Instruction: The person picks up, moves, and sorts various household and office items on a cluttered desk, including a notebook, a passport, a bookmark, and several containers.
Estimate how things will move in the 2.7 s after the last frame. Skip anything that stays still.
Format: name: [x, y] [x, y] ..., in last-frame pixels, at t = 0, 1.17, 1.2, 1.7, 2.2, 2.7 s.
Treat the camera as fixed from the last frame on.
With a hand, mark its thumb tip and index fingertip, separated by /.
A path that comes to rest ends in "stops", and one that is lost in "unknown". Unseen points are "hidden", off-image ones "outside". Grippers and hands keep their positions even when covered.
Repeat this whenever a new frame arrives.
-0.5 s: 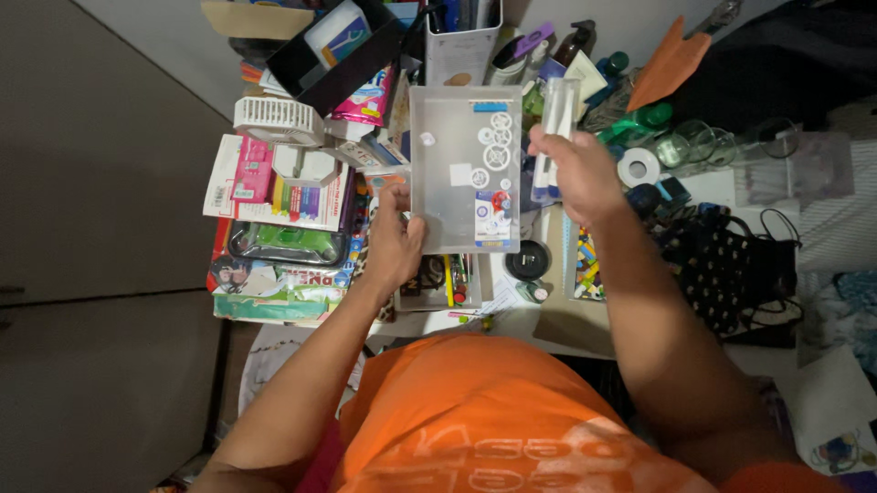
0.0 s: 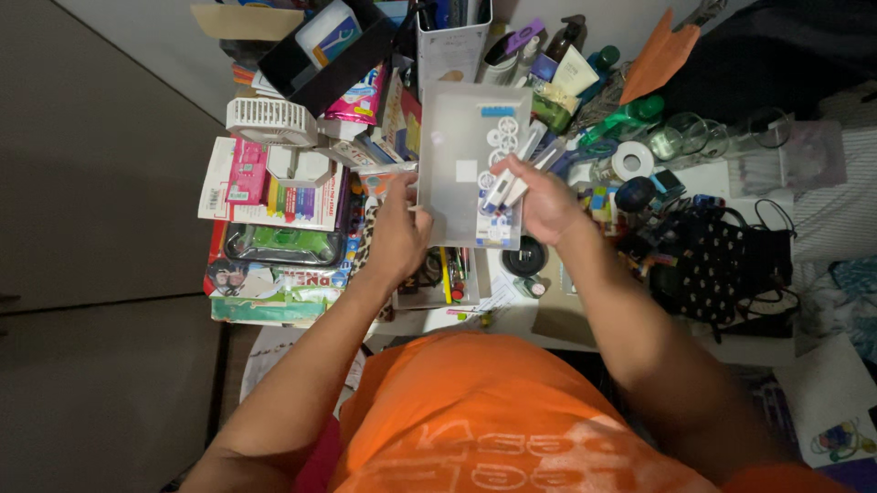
translucent plastic box lid with stickers: [473, 164] [506, 166] [509, 164] [522, 157] [507, 181] [530, 163]
bunch of slim white pen boxes: [519, 170] [316, 181] [309, 191] [299, 194] [306, 193] [306, 193]
left hand: [421, 209]/[413, 172] [316, 204]/[300, 193] [306, 208]/[289, 199] [282, 194]/[281, 179] [314, 216]/[309, 181] [406, 250]/[386, 233]
right hand: [515, 158]/[498, 173] [536, 202]/[529, 156] [539, 201]/[532, 155] [552, 195]/[544, 151] [550, 213]/[539, 162] [567, 199]/[572, 134]

